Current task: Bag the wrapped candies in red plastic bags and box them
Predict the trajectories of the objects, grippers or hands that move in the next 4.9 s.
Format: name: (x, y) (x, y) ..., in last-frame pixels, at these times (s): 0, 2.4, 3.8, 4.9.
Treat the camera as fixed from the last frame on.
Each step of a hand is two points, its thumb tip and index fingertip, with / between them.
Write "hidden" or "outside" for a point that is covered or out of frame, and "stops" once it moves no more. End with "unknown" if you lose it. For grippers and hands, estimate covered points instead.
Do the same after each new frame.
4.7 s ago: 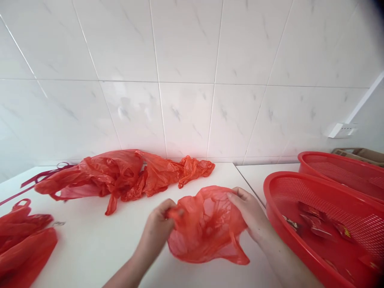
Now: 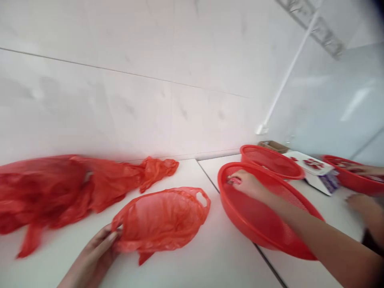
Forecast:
red plastic bag: hidden (152, 227) (124, 246) (152, 236)

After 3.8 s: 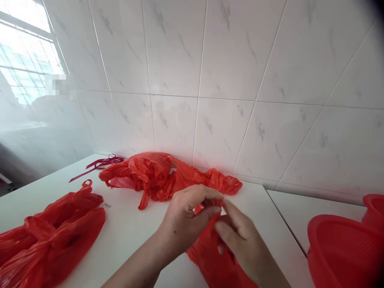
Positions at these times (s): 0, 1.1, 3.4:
red plastic bag: (215, 254) (225, 256) hidden
left hand: (214, 205)/(223, 202) (209, 220)/(208, 223) unknown
right hand: (217, 211)/(210, 206) (227, 214)/(215, 209) unknown

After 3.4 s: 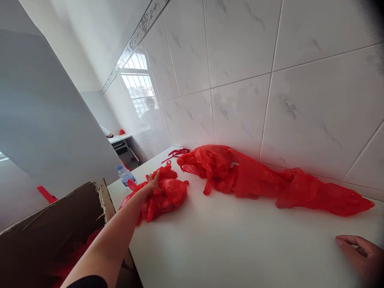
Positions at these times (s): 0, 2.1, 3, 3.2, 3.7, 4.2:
red plastic bag: (324, 195) (324, 195) (343, 206) (347, 218) (313, 232) (331, 238)

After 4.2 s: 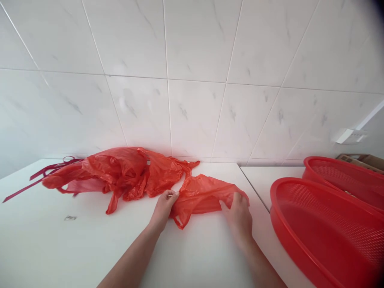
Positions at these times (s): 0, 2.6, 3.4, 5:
red plastic bag: (207, 197) (204, 230) (203, 211) hidden
handful of wrapped candies: hidden hidden (372, 261) (331, 251)
left hand: (178, 191)/(176, 196) (184, 235)/(199, 226) (181, 214)/(167, 197) unknown
right hand: (224, 200)/(231, 197) (224, 201)/(222, 211) (286, 244)/(280, 236) (351, 253)/(337, 230)

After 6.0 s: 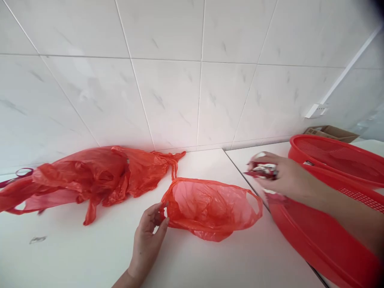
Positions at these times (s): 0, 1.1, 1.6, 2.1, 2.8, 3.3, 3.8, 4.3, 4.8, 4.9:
red plastic bag: (210, 208) (203, 209) (202, 209) (202, 209) (203, 212) (201, 212) (189, 204) (181, 227) (191, 224) (191, 224)
handful of wrapped candies: (264, 170) (202, 216) (202, 216) (202, 216) (202, 216) (202, 216) hidden hidden hidden hidden
a few red wrapped candies: hidden (281, 196) (284, 194) (285, 194) (200, 203) (200, 203) hidden hidden hidden hidden

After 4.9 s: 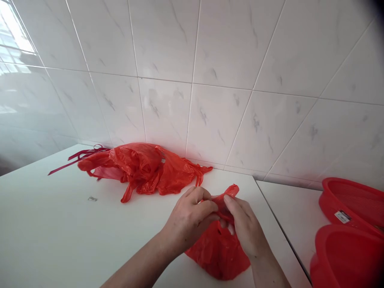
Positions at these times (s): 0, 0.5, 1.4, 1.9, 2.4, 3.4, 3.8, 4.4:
red plastic bag: (217, 244) (219, 241) (217, 241) (218, 242) (212, 237) (212, 239) (221, 242) (202, 229)
left hand: (215, 211)/(218, 214) (209, 199)/(204, 208) (190, 261)/(194, 232) unknown
right hand: (223, 193)/(216, 213) (222, 212)/(215, 198) (236, 199)/(237, 185) (220, 240)/(217, 222) (222, 232)/(213, 221) (243, 218)/(236, 219) (250, 210)/(236, 209) (236, 219)/(228, 215)

